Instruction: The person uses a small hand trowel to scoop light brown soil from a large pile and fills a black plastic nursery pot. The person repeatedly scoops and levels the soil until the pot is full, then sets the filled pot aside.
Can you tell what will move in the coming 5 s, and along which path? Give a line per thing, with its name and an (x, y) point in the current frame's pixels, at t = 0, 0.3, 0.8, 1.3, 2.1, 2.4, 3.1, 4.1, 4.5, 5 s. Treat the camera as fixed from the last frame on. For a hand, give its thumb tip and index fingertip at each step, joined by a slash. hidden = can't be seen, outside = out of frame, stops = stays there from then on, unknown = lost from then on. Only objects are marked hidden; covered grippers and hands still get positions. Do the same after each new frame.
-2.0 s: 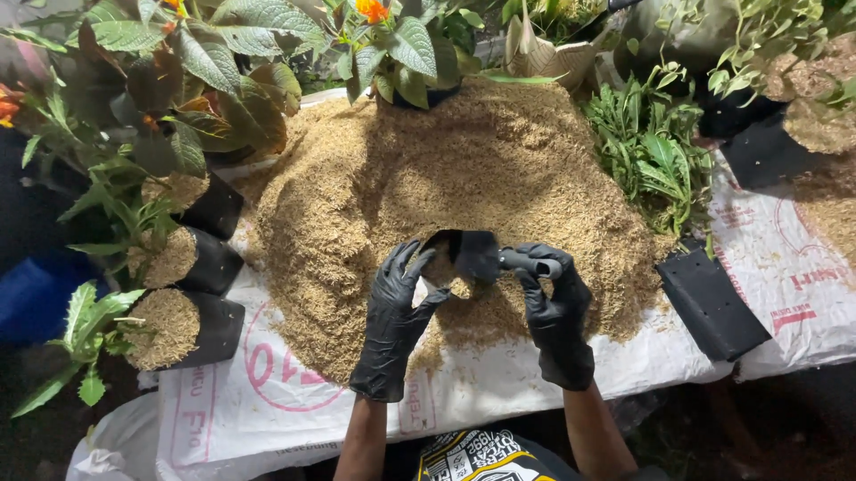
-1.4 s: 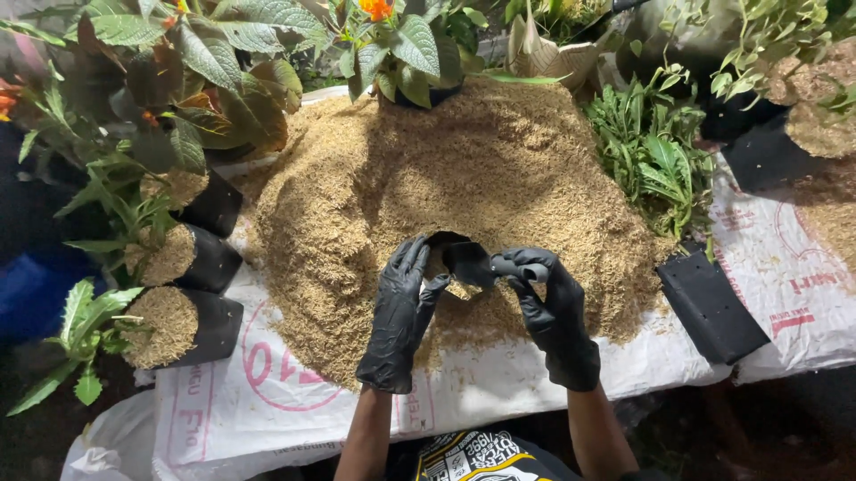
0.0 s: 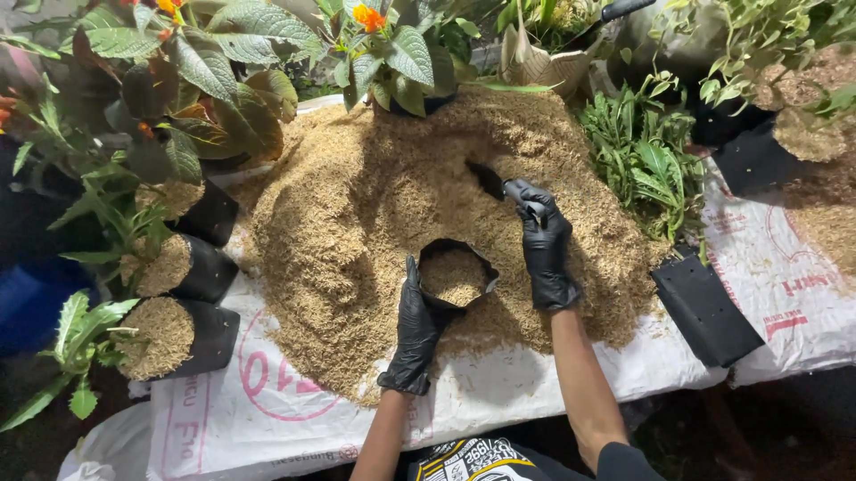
small black hand trowel: (506, 190) (485, 182) (560, 206) (474, 213) (494, 209) (517, 237) (525, 266) (495, 269) (505, 265) (514, 267)
left hand: (470, 310)/(407, 254) (469, 312)/(405, 253) (467, 308)/(408, 255) (471, 311)/(407, 250) (468, 302)/(405, 251) (446, 300)/(436, 270) (428, 285)/(420, 256) (434, 285)/(422, 254) (449, 268)/(408, 236) (442, 302)/(436, 299)
right hand: (510, 199)/(521, 194) (492, 193)/(496, 192) (577, 210)/(595, 214) (489, 205)/(495, 210) (527, 206)/(536, 199) (560, 232)/(565, 225) (555, 260)/(572, 252) (512, 277)/(527, 268) (518, 272)/(531, 266) (534, 280)/(545, 270)

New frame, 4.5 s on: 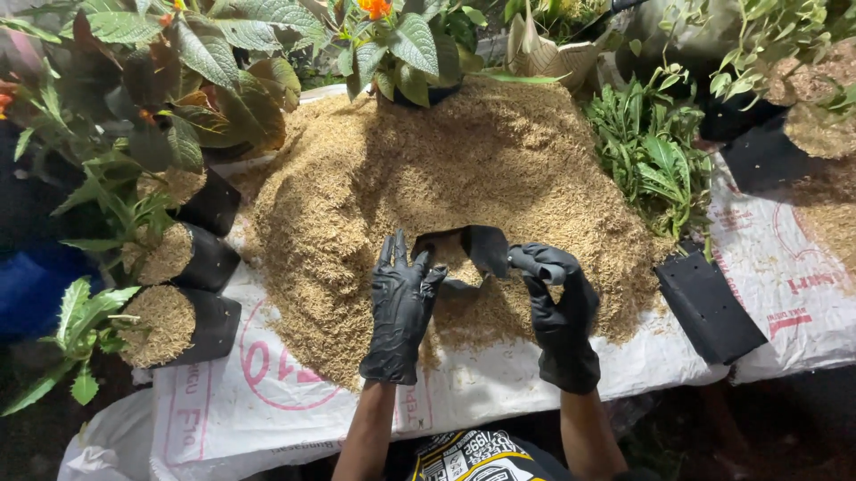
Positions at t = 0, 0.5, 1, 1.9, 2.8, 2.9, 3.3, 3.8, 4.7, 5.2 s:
small black hand trowel: (508, 258) (518, 260) (514, 259) (479, 190) (447, 179) (444, 174) (392, 168) (393, 170) (435, 185) (522, 181)
left hand: (452, 261)/(411, 228) (444, 295)/(438, 291) (450, 294)/(440, 270) (475, 308)/(422, 257) (474, 301)/(423, 251) (474, 305)/(428, 258) (475, 298)/(428, 251) stops
right hand: (522, 265)/(535, 259) (537, 273)/(548, 263) (524, 272)/(536, 264) (492, 190)/(502, 184) (441, 179)/(450, 170) (439, 176)/(446, 166) (400, 183)/(399, 171) (408, 187)/(406, 175) (457, 193)/(455, 179) (545, 188)/(560, 185)

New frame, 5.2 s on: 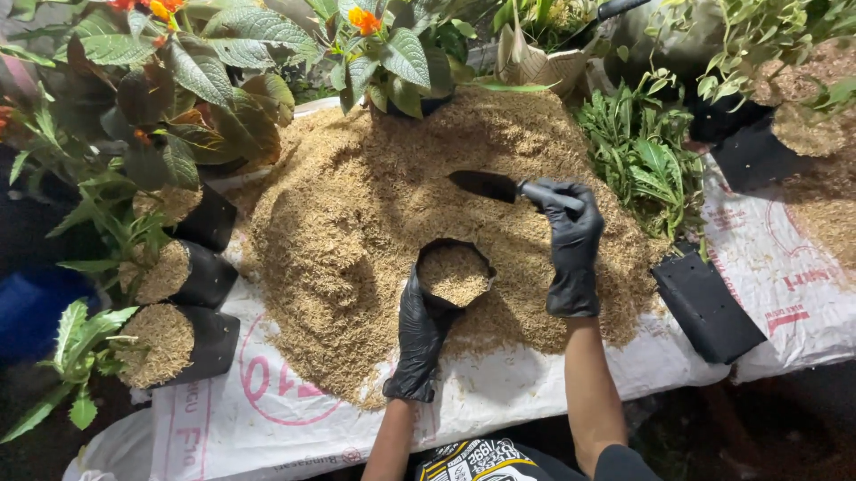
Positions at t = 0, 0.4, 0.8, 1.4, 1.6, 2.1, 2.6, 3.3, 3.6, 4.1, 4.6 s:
small black hand trowel: (516, 190) (490, 165) (460, 200) (520, 193) (492, 221) (527, 205) (484, 211) (506, 210) (516, 231) (501, 258) (544, 259)
left hand: (470, 308)/(422, 260) (471, 307)/(423, 259) (471, 309)/(425, 262) (470, 309)/(425, 263) (471, 305)/(424, 257) (474, 305)/(424, 254) (469, 307)/(419, 261) (464, 288)/(413, 254) (471, 303)/(407, 259) (433, 293)/(434, 286) (430, 284)/(437, 269)
right hand: (540, 196)/(554, 192) (502, 176)/(515, 170) (476, 209)/(476, 190) (543, 196)/(553, 195) (521, 214)/(529, 209) (555, 197)/(562, 195) (490, 194)/(491, 201) (540, 194)/(543, 201) (551, 210)/(553, 217) (535, 237)/(537, 245) (594, 239)/(600, 252)

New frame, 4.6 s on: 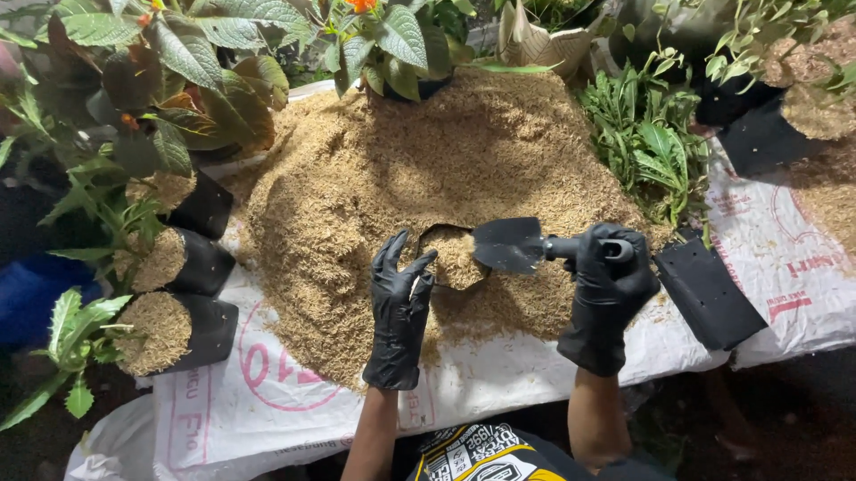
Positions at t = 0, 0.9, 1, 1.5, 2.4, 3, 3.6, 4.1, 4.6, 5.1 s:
small black hand trowel: (544, 247) (510, 245) (523, 250) (540, 250) (501, 200) (484, 194) (455, 198) (487, 196) (509, 244) (546, 253)
left hand: (429, 272)/(436, 257) (445, 258)/(425, 220) (440, 260)/(418, 226) (452, 294)/(437, 284) (485, 292)/(431, 244) (479, 293)/(426, 251) (477, 294)/(423, 252) (470, 295)/(411, 254) (424, 275)/(428, 260) (425, 263)/(429, 250)
right hand: (596, 227)/(602, 239) (540, 241)/(552, 243) (554, 246)/(563, 248) (573, 244)/(582, 250) (534, 189)/(540, 193) (513, 181)/(509, 195) (483, 181)/(485, 192) (537, 184)/(534, 191) (558, 221)/(561, 228) (603, 228)/(598, 238)

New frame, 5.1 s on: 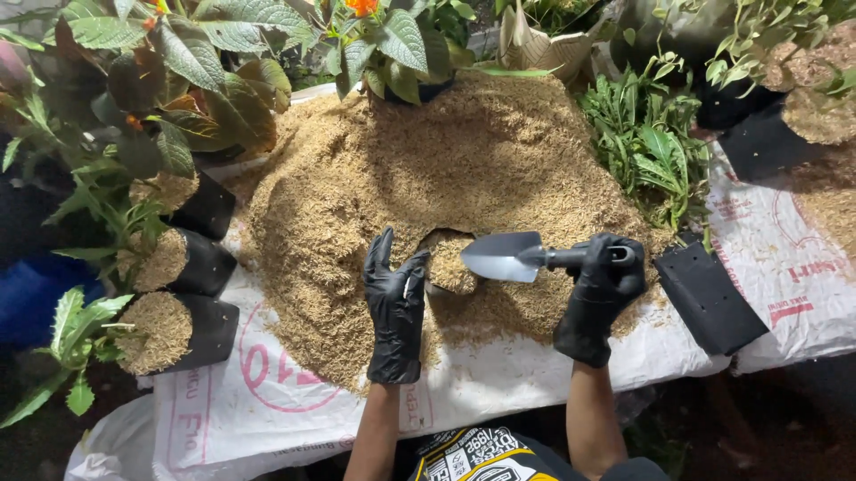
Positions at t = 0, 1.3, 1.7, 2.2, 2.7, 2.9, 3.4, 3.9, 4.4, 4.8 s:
small black hand trowel: (543, 257) (492, 220) stops
left hand: (424, 266)/(428, 253) (472, 305)/(422, 224) (462, 299)/(434, 242) (458, 279)/(446, 242) (476, 311)/(420, 237) (480, 300)/(426, 233) (469, 282)/(431, 228) (414, 246)/(440, 240) (459, 273)/(430, 234) (419, 253)/(436, 240)
right hand: (600, 232)/(596, 242) (504, 266)/(505, 216) (455, 299)/(456, 216) (457, 262)/(452, 238) (458, 279)/(452, 258) (455, 282)/(451, 258) (452, 288)/(458, 270) (451, 268)/(461, 274) (485, 241)/(453, 234) (480, 241)/(443, 232)

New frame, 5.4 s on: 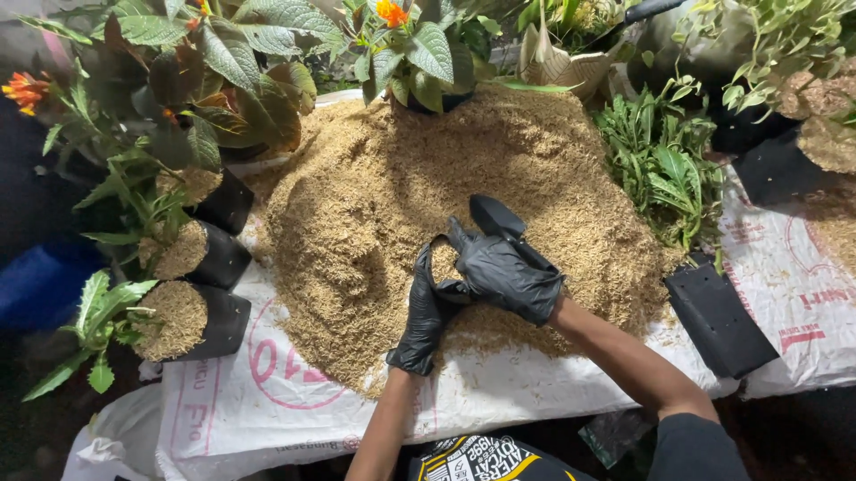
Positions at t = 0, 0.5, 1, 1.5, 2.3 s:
left hand: (428, 255)/(444, 237) (462, 267)/(438, 231) (473, 275)/(437, 231) (479, 299)/(440, 240) (462, 260)/(450, 234)
right hand: (466, 247)/(455, 215) (453, 279)/(456, 234) (453, 268)/(447, 232) (472, 240)/(451, 213) (496, 235)/(464, 226)

